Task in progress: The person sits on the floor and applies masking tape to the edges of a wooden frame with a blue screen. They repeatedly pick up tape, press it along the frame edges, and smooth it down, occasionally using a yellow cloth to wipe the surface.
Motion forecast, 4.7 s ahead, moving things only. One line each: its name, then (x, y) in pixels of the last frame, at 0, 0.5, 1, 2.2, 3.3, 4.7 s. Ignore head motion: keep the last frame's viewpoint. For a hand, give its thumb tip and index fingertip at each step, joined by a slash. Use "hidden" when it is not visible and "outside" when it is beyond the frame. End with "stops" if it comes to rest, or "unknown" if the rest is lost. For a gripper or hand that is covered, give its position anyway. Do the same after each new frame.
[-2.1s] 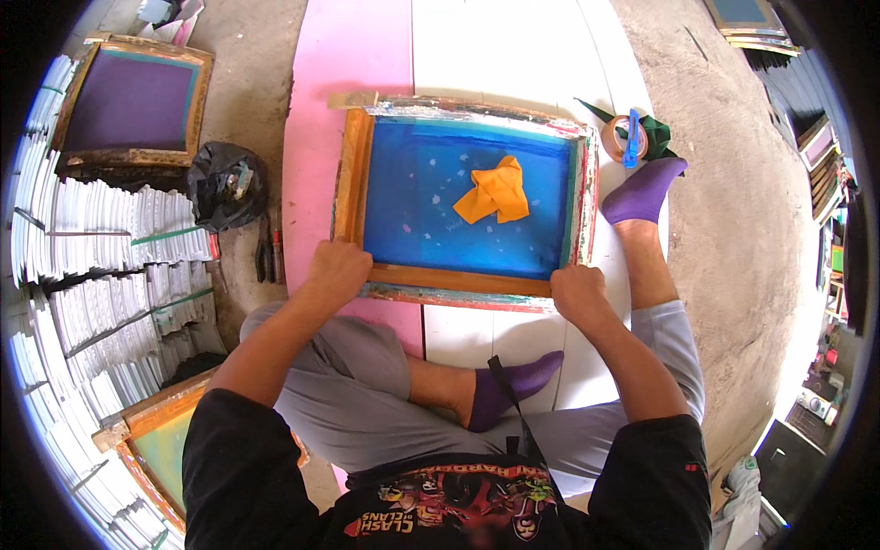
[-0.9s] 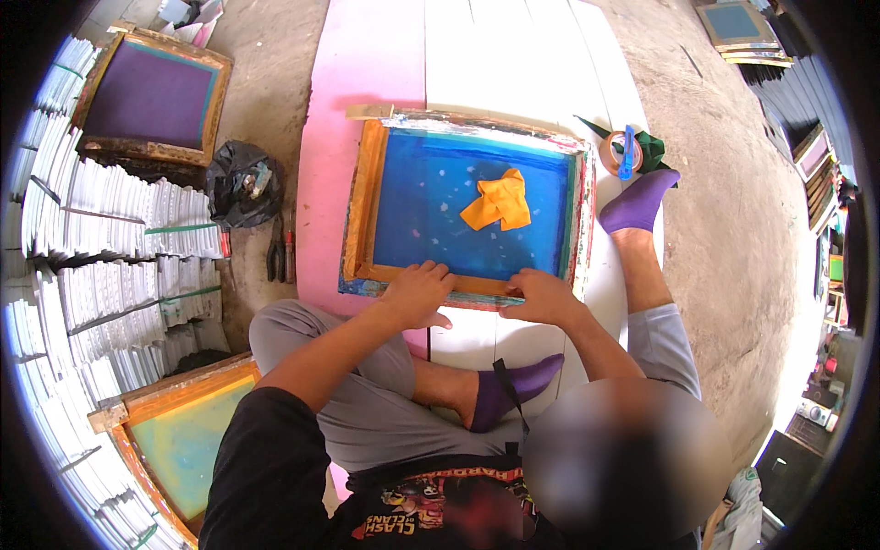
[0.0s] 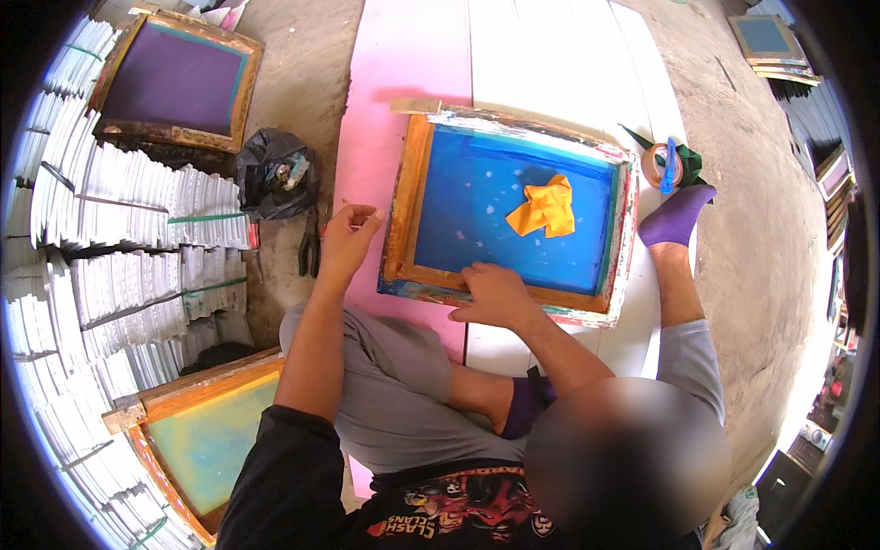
left hand: (385, 216)/(376, 209) (408, 197)/(399, 198) (416, 197)/(410, 201) (412, 220)/(399, 200) stops
right hand: (458, 316)/(469, 285) (420, 308)/(435, 277) (410, 307)/(420, 274) (410, 277)/(423, 285) (412, 298)/(413, 280) (420, 304)/(429, 280)

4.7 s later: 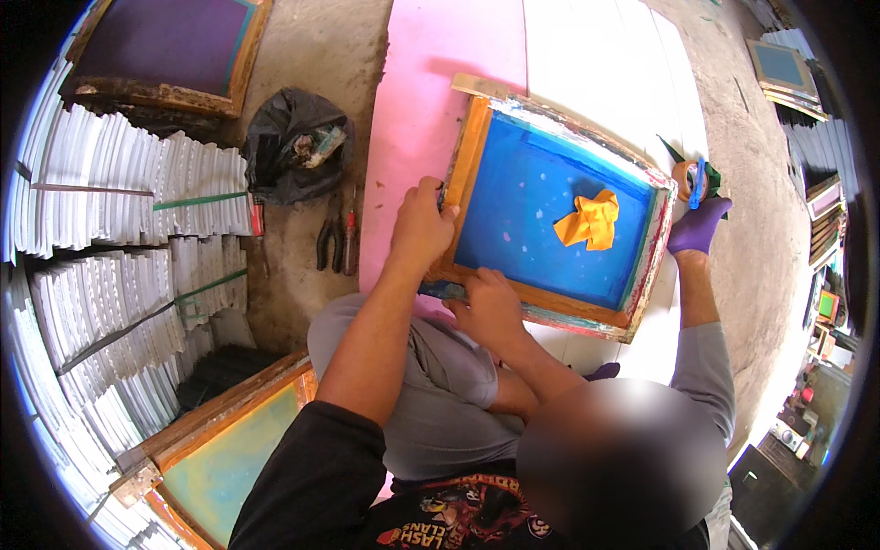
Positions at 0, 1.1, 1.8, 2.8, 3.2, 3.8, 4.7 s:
left hand: (448, 209)/(434, 187) (450, 208)/(435, 188) (441, 204)/(424, 184) (579, 343)/(574, 309) (587, 344)/(587, 313) (591, 342)/(590, 314) (595, 341)/(594, 318)
right hand: (453, 307)/(463, 281) (460, 272)/(467, 278) (586, 299)/(589, 306) (651, 284)/(641, 280) (651, 287)/(644, 280) (620, 324)/(617, 320) (613, 324)/(616, 321)

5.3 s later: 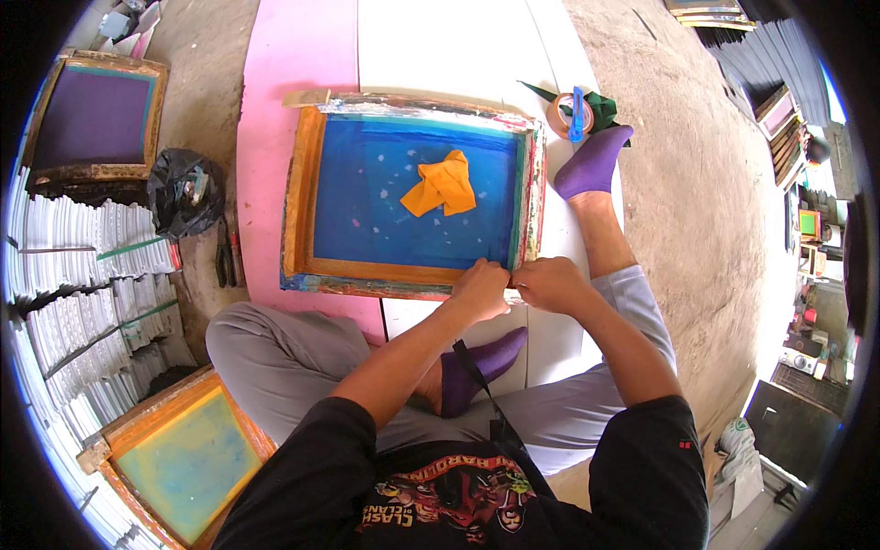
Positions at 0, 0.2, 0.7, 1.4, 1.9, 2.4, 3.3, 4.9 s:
left hand: (504, 310)/(503, 286) (507, 309)/(512, 264) (505, 304)/(509, 258) (504, 302)/(509, 270) (489, 281)/(501, 282) (490, 273)/(501, 269) (456, 308)/(454, 279) (314, 228)/(300, 229)
right hand: (522, 290)/(522, 286) (538, 285)/(533, 270) (530, 281)/(528, 255) (525, 273)/(529, 240) (524, 271)/(526, 240) (524, 271)/(524, 239) (482, 308)/(483, 275) (420, 297)/(422, 267)

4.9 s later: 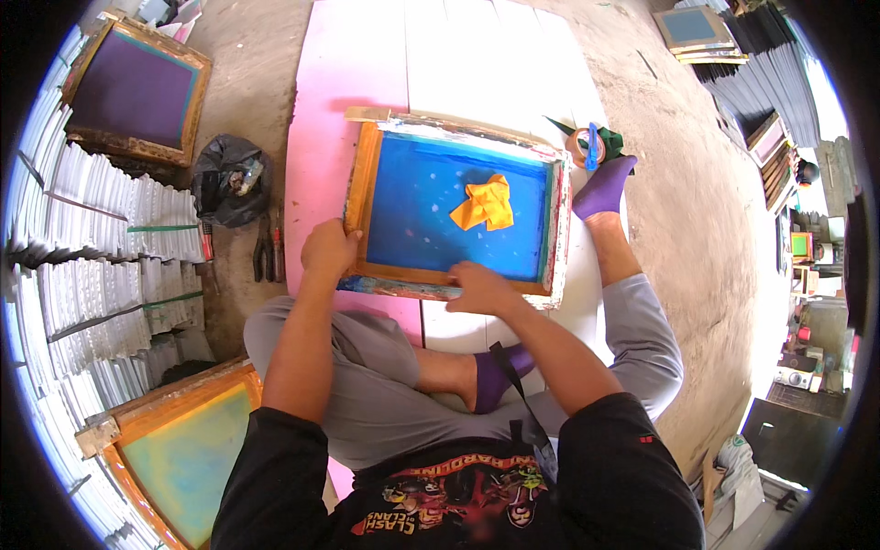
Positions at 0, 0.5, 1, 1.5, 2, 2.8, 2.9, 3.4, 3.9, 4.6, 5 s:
roll of brown tape: (586, 147) (586, 147) (586, 147) (586, 147) (586, 147) (586, 147) (586, 147) (586, 147) (586, 147) (578, 149) (585, 170)
blue utility knife: (593, 147) (593, 147) (593, 147) (593, 147) (593, 147) (593, 147) (593, 147) (589, 149) (576, 239) (592, 244) (592, 244)
left hand: (358, 234)/(342, 234) (397, 293)/(393, 259) (429, 315)/(431, 304) (365, 303)/(365, 296) (364, 309)/(362, 301) (394, 290)/(384, 263) (391, 282)/(381, 258) (436, 265)/(427, 250) (476, 283)/(469, 269) (488, 272)/(479, 260) (504, 225)/(493, 219)
right hand: (453, 305)/(453, 279) (516, 313)/(518, 294) (469, 324)/(466, 302) (522, 325)/(518, 303) (473, 328)/(475, 301) (522, 212)/(535, 195) (558, 185)/(570, 172) (578, 167)/(588, 166) (558, 260)/(569, 262) (573, 168)/(574, 160) (587, 199)/(583, 189)

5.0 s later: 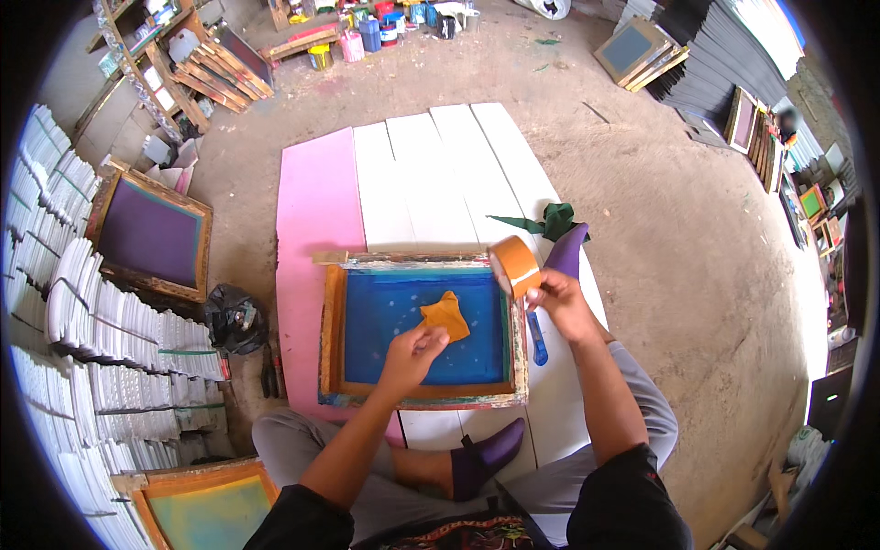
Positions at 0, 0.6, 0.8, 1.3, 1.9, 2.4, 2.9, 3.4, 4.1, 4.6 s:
roll of brown tape: (514, 267) (477, 362) (464, 359) (451, 370) (446, 377) (449, 375) (448, 364) (465, 369) (460, 379) (471, 376)
left hand: (447, 337)/(444, 332) (458, 363)/(456, 315) (468, 378)/(436, 315) (450, 376)/(425, 328) (461, 388)/(427, 339) (464, 384)/(431, 341) (456, 378)/(421, 337) (461, 376)/(433, 347) (468, 371)/(463, 363) (445, 359)/(443, 358)
right hand: (527, 292)/(521, 284) (501, 391)/(496, 359) (485, 397)/(503, 347) (484, 398)/(513, 360) (485, 389)/(491, 377) (494, 383)/(496, 380) (509, 359)/(504, 360) (504, 355)/(505, 356) (475, 371)/(478, 371) (468, 388)/(486, 359)

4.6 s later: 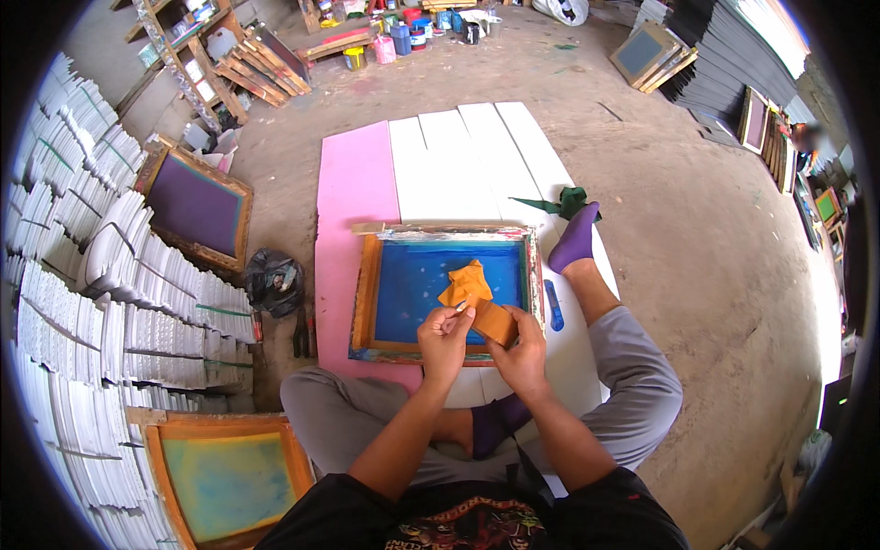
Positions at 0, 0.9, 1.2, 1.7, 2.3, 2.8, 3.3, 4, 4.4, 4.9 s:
roll of brown tape: (494, 323) (489, 328) (489, 327) (509, 338) (547, 381) (575, 371) (566, 366) (561, 331) (571, 358) (559, 344)
left hand: (470, 309)/(468, 310) (468, 316)/(468, 315) (464, 315)/(463, 316) (450, 328)/(447, 328) (403, 372)/(403, 372) (358, 352)/(357, 354) (355, 337)/(354, 337) (354, 336)/(352, 338) (363, 351)/(357, 346) (363, 348)/(357, 346)
right hand: (490, 337)/(507, 308) (502, 340)/(493, 309) (500, 340)/(494, 307) (503, 356)/(500, 320) (537, 399)/(537, 360) (570, 387)/(569, 355) (562, 366)/(560, 348) (555, 337)/(556, 315) (558, 377)/(566, 344) (553, 359)/(556, 335)

